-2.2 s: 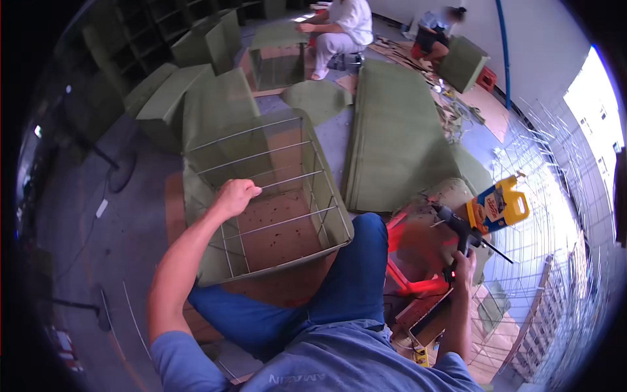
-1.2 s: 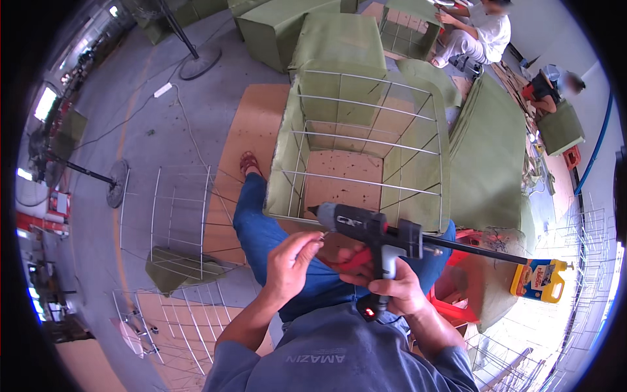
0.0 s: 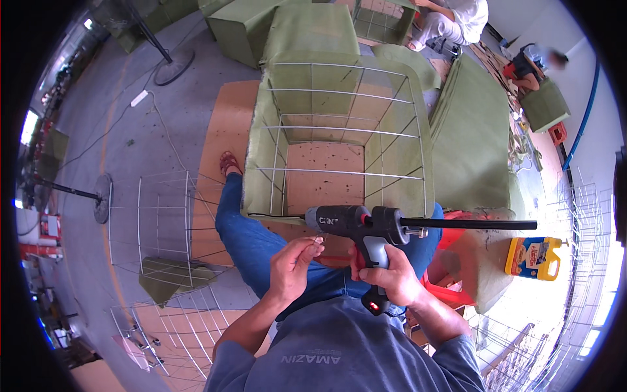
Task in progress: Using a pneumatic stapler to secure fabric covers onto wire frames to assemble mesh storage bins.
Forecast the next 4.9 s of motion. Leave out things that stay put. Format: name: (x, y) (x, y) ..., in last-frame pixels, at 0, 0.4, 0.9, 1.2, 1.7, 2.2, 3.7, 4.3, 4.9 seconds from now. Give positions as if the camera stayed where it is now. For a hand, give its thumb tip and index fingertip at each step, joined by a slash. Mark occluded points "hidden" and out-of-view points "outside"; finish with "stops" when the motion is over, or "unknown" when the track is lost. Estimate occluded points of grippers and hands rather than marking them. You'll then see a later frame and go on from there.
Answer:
black and gray hot glue gun: (364, 227) (411, 235) (432, 240) (442, 242) (465, 244) (506, 246) (496, 261) stops
left hand: (313, 249)/(317, 243) (361, 252)/(362, 246) (379, 254)/(381, 250) (392, 252)/(394, 250) (420, 251)/(423, 247) (393, 267)/(402, 251) (392, 225)/(396, 208) (339, 223)/(339, 212) (273, 229)/(269, 213)
right hand: (359, 274)/(351, 255) (404, 282)/(398, 261) (425, 288)/(413, 258) (430, 287)/(423, 264) (446, 285)/(447, 275) (499, 269)/(495, 270) (405, 238)/(403, 216) (362, 241)/(358, 214) (317, 250)/(308, 223)

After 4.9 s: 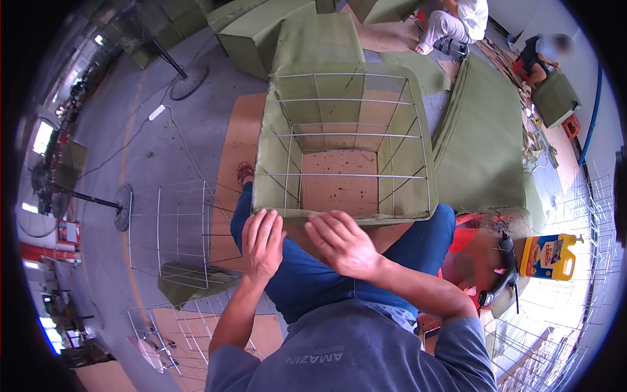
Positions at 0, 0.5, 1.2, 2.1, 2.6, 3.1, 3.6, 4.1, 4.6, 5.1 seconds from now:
black and gray hot glue gun: (508, 261) (508, 261) (508, 261) (506, 265) (522, 234) (326, 209) (296, 207) (330, 212) (374, 223) (411, 225)
left hand: (282, 233)/(277, 217) (280, 223)/(273, 220) (368, 128)/(352, 126) (343, 171)/(332, 152) (328, 149)/(340, 139) (290, 231)/(294, 219) (267, 230)/(280, 223) (296, 236)/(308, 228) (331, 240)/(342, 237) (365, 239)/(372, 243)
right hand: (323, 252)/(313, 226) (308, 227)/(318, 221) (466, 235)/(494, 220) (488, 284)/(499, 287) (510, 273)/(509, 252) (337, 268)/(319, 233) (306, 259)/(296, 236) (336, 264)/(332, 245) (372, 274)/(367, 255) (401, 277)/(400, 254)

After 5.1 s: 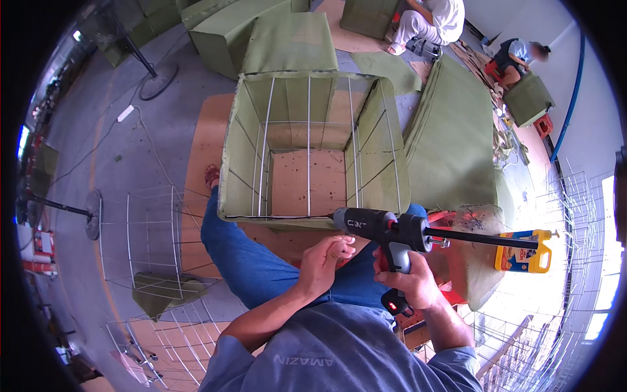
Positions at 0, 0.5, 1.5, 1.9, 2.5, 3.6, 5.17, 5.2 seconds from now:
black and gray hot glue gun: (388, 230) (426, 236) (440, 232) (487, 254) stops
left hand: (340, 243)/(347, 246) (381, 245)/(385, 244) (397, 245)/(407, 246) (350, 268)/(354, 255) (344, 249)/(350, 231) (276, 245)/(273, 231) (281, 147)/(267, 120) (288, 133)/(272, 114)
right hand: (379, 280)/(376, 257) (413, 284)/(412, 265) (427, 276)/(434, 267) (485, 266)/(478, 271) (372, 247)/(369, 224) (333, 259)/(327, 230) (362, 228)/(374, 201) (388, 223)/(403, 199)

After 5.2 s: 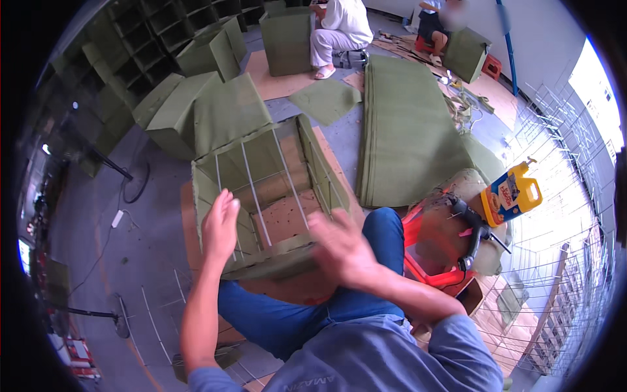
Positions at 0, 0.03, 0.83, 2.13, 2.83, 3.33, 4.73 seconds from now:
green fabric-covered wire bin: (269, 196) (269, 196) (270, 204) stops
black and gray hot glue gun: (473, 221) (473, 221) (471, 219) (248, 271) (261, 266) (316, 248) (358, 226)
left hand: (236, 210)/(221, 193) (238, 197)/(224, 186) (258, 189)/(250, 199) (244, 301)/(251, 305) (261, 296)/(268, 298) (307, 280)/(309, 282) (373, 246)/(378, 250)
right hand: (319, 251)/(314, 225) (341, 238)/(339, 213) (470, 239)/(473, 239) (275, 305)/(261, 293) (291, 301)/(282, 291) (343, 287)/(337, 278) (382, 268)/(389, 256)

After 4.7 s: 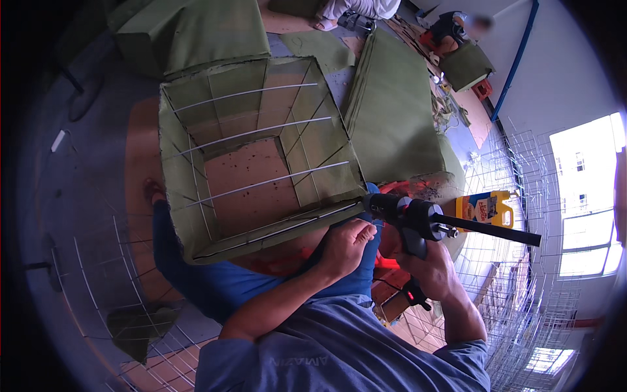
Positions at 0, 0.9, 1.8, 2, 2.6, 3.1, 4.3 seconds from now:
green fabric-covered wire bin: (257, 162) (257, 162) (263, 156) (262, 153) (264, 145) (260, 145) (259, 148)
black and gray hot glue gun: (408, 216) (453, 217) stops
left hand: (372, 227)/(372, 231) (345, 253)/(348, 247) (359, 216)/(352, 203) (358, 203)/(351, 196) (346, 173)/(337, 171) (331, 250)/(335, 237) (293, 219)/(288, 208)
right hand: (398, 258)/(399, 244) (448, 229)/(444, 232) (347, 222)/(346, 217) (364, 208)/(363, 197) (359, 197)/(362, 181) (368, 192)/(360, 183) (359, 189)/(364, 187)

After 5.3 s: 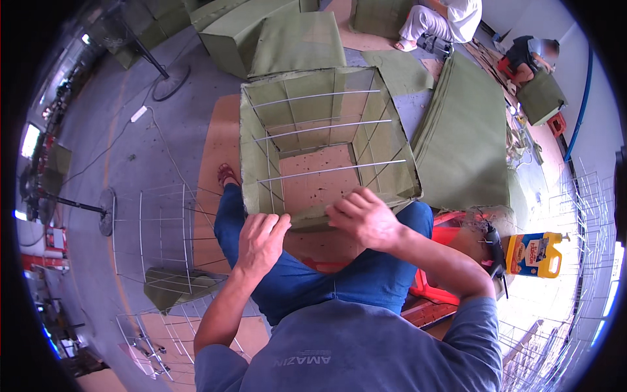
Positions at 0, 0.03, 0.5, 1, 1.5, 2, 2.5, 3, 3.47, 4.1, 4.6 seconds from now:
green fabric-covered wire bin: (325, 149) (325, 148) (327, 149) (327, 147) (327, 149) (324, 148) (323, 149) (330, 155) (321, 97) (327, 125) (306, 145)
left hand: (287, 227)/(285, 220) (287, 227)/(284, 221) (312, 231)/(308, 223) (307, 223)/(304, 222) (304, 226)/(295, 224) (289, 225)/(284, 224) (225, 142)/(222, 134) (246, 109)/(239, 117) (114, 152)/(126, 122) (228, 178)/(250, 179) (244, 141)/(230, 146)
right hand: (336, 225)/(337, 211) (334, 225)/(336, 213) (319, 222)/(330, 219) (392, 210)/(395, 206) (386, 213)/(398, 207) (390, 211)/(392, 208) (390, 135)/(406, 116) (398, 115)/(409, 127) (526, 135)/(498, 112) (425, 177)/(403, 177) (363, 126)/(362, 139)

